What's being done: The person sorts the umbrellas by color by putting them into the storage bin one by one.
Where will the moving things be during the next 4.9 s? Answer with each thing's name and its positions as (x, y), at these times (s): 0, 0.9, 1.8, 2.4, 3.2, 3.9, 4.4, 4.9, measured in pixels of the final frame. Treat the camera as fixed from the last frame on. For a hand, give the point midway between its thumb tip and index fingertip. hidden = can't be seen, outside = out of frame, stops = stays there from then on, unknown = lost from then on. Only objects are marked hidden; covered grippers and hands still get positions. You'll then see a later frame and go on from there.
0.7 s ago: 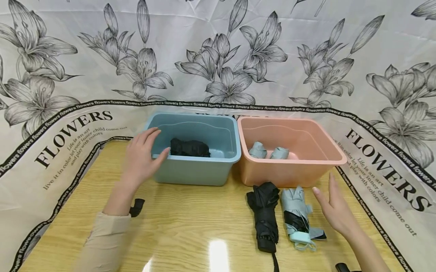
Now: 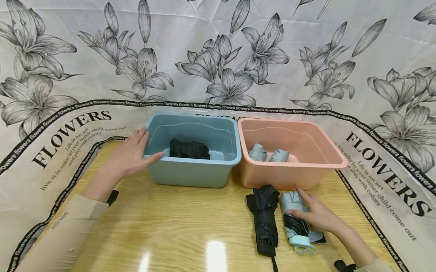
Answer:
light blue folded umbrella with black lining: (296, 218) (297, 219) (320, 197) (336, 141) (313, 140) (297, 149) (294, 154) (294, 155)
right hand: (298, 196) (299, 200) (330, 177) (351, 125) (317, 126) (299, 146) (302, 151) (297, 148)

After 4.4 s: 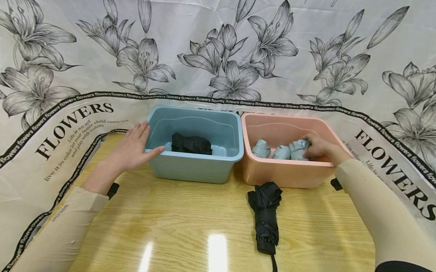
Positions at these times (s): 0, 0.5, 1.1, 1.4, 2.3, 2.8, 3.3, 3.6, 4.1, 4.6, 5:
black folded umbrella: (266, 216) (266, 216) (266, 216) (266, 216) (266, 216) (266, 215) (266, 216) (265, 214) (260, 206) (250, 200) (247, 182)
right hand: (307, 149) (302, 145) (303, 134) (307, 136) (281, 191) (268, 197) (267, 199) (266, 198) (264, 190) (258, 183) (256, 168)

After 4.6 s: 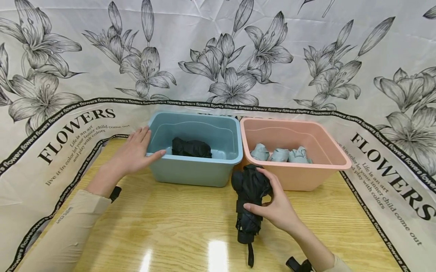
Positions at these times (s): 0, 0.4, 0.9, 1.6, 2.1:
black folded umbrella: (250, 202) (246, 184) (239, 137) (220, 129) (210, 137)
right hand: (257, 185) (255, 170) (252, 124) (226, 115) (214, 128)

